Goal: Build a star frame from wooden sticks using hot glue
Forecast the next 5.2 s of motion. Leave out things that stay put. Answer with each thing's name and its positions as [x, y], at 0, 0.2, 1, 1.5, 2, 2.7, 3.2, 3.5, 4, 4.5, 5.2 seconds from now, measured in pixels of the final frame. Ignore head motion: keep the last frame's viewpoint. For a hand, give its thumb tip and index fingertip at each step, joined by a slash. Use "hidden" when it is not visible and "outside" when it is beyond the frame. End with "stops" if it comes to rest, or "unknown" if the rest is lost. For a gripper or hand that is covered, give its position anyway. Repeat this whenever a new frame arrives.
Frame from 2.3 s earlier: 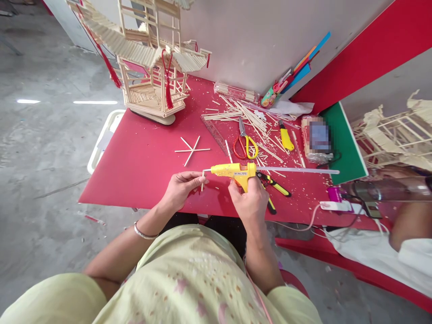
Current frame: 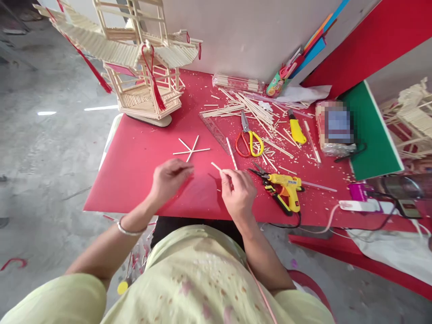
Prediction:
short wooden stick: [218, 168] [212, 166] [211, 165] [211, 165] [205, 167] [206, 167] [204, 167] stops
wooden stick star frame: [192, 151] [192, 151] [200, 158] stops
right hand: [221, 174]/[219, 172] [218, 169]/[217, 169] [214, 168]/[213, 168] [214, 168]/[213, 166] [209, 170]/[209, 170] [208, 171]/[208, 170] [206, 171]/[206, 170] stops

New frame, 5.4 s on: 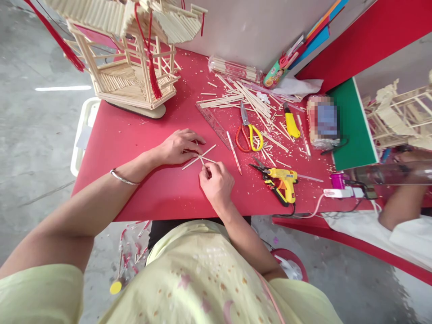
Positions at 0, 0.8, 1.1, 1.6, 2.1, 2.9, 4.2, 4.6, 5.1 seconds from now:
right hand: [207, 169]/[205, 169] [209, 174]/[208, 168] [210, 180]/[208, 175] [209, 179]/[206, 177] stops

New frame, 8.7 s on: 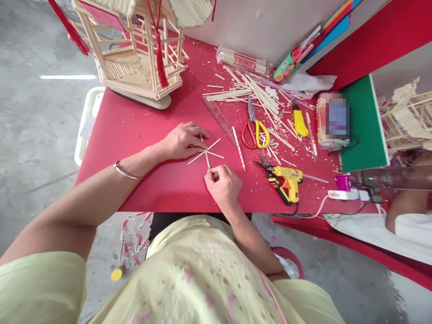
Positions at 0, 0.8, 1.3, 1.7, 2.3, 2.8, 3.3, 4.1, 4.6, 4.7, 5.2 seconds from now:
right hand: [212, 171]/[212, 176] [212, 173]/[211, 168] [213, 174]/[208, 170] stops

